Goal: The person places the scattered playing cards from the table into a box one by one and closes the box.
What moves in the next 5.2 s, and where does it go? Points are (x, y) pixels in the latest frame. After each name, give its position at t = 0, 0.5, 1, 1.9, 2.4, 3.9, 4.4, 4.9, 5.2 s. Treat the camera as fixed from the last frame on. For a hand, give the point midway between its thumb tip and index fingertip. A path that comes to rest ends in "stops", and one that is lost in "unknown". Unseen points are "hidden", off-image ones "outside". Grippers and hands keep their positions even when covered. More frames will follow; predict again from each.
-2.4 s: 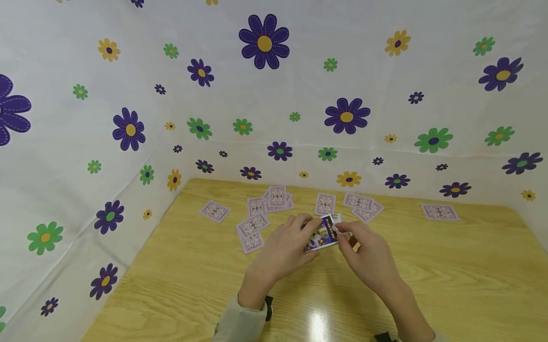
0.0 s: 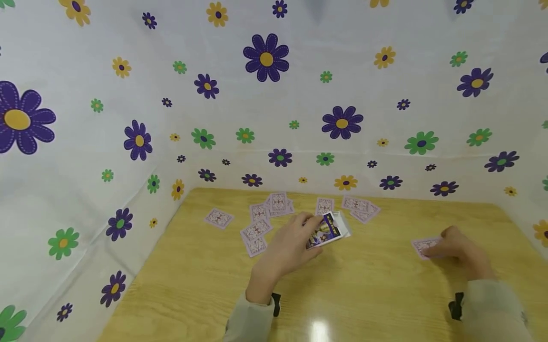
purple playing card box: (323, 230) (318, 228) (316, 226) (330, 228) stops
pink-backed playing card: (429, 248) (422, 259) (413, 262) (377, 216) (371, 216) (354, 222) (350, 224) hidden hidden
left hand: (311, 229) (308, 226) (307, 225) (319, 226) (321, 229) stops
right hand: (414, 240) (407, 253) (402, 250) (367, 214) (362, 215) (346, 219) (340, 221) stops

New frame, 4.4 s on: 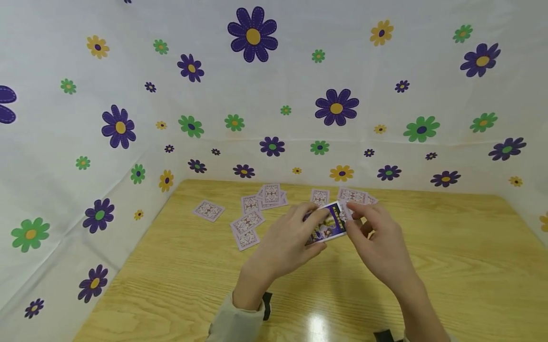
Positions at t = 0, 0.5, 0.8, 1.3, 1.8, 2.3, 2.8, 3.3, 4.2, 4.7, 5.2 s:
purple playing card box: (326, 223) (325, 223) (325, 222) (321, 219) (316, 215) stops
pink-backed playing card: (366, 201) (366, 201) (366, 201) (366, 201) (366, 201) (366, 201) (360, 204) (369, 214) (394, 231) (383, 210) (369, 197)
pink-backed playing card: (352, 194) (352, 194) (352, 194) (352, 194) (352, 194) (352, 194) (352, 194) (358, 202) (359, 212) stops
left hand: (316, 224) (316, 224) (314, 223) (310, 220) stops
right hand: (332, 212) (332, 213) (331, 214) (335, 211) (356, 203) (356, 199) (354, 199) (358, 210) (385, 219) (377, 200) (364, 193)

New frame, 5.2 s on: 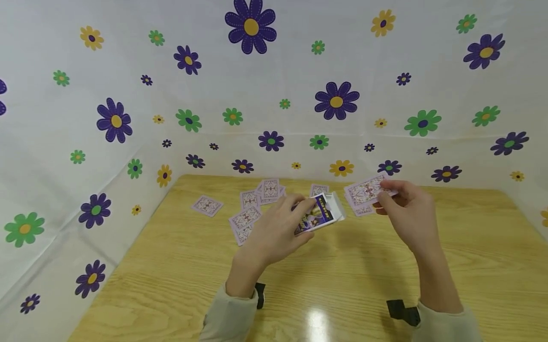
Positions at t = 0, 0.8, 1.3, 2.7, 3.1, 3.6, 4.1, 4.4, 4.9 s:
pink-backed playing card: (369, 191) (351, 195) (351, 198) (344, 202) (343, 202) (337, 204) (331, 204) hidden hidden
right hand: (364, 188) (355, 190) (354, 194) (344, 196) (341, 195) (332, 199) (327, 203) (324, 206) (331, 201)

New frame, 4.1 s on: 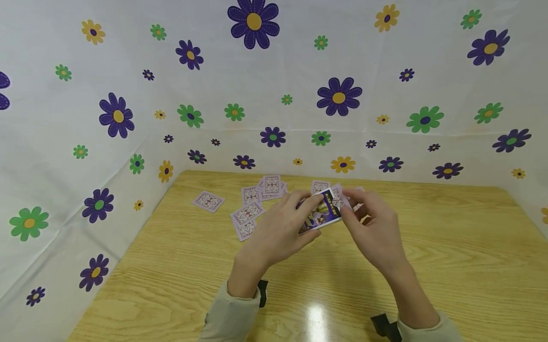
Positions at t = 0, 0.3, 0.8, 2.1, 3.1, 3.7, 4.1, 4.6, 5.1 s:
pink-backed playing card: (355, 197) (355, 197) (355, 197) (355, 197) (354, 198) (359, 207) (374, 206) (382, 205) (368, 189)
right hand: (329, 200) (326, 203) (333, 198) (341, 197) (345, 200) (352, 212) (367, 213) (372, 207) (373, 189)

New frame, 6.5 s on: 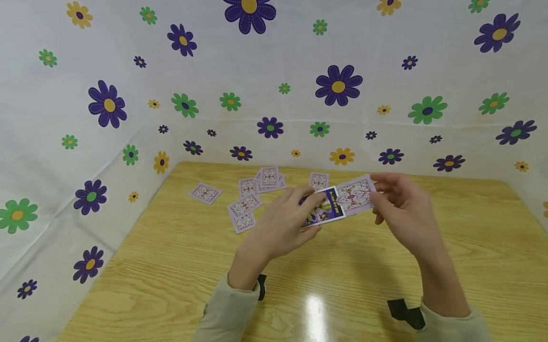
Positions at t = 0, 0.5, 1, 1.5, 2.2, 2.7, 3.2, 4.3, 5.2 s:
purple playing card box: (323, 207) (324, 206) (320, 204) (310, 187) (331, 184) (355, 189) (366, 190) (365, 205) (361, 207)
pink-backed playing card: (355, 196) (341, 199) hidden hidden hidden hidden hidden hidden hidden
pink-backed playing card: (319, 181) (319, 181) (319, 181) (319, 181) (319, 181) (319, 181) (319, 181) (309, 191) (307, 207)
left hand: (311, 208) (313, 209) (308, 206) (301, 190) (305, 184) (324, 194) (313, 194) (296, 195) (288, 210)
right hand: (356, 184) (337, 193) (325, 199) (320, 202) (326, 188) (340, 188) (348, 187) (347, 199) (344, 204)

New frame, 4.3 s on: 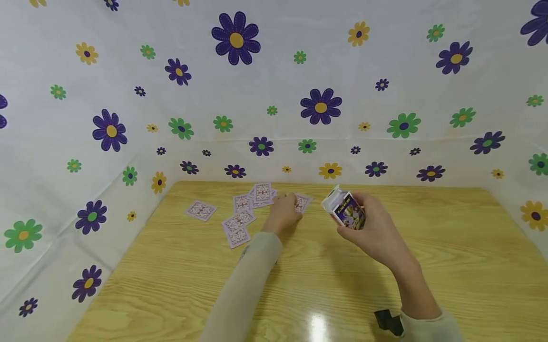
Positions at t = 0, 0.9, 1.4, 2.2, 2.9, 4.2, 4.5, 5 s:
purple playing card box: (349, 214) (347, 216) (346, 216) (338, 220) (334, 224) stops
pink-backed playing card: (301, 203) (298, 218) (288, 218) (296, 196) (303, 209) (320, 212) hidden hidden
left hand: (289, 208) (281, 222) (273, 213) (275, 189) (283, 194) (306, 209) (310, 212) (311, 217)
right hand: (332, 209) (330, 214) (329, 213) (323, 215) (318, 220) stops

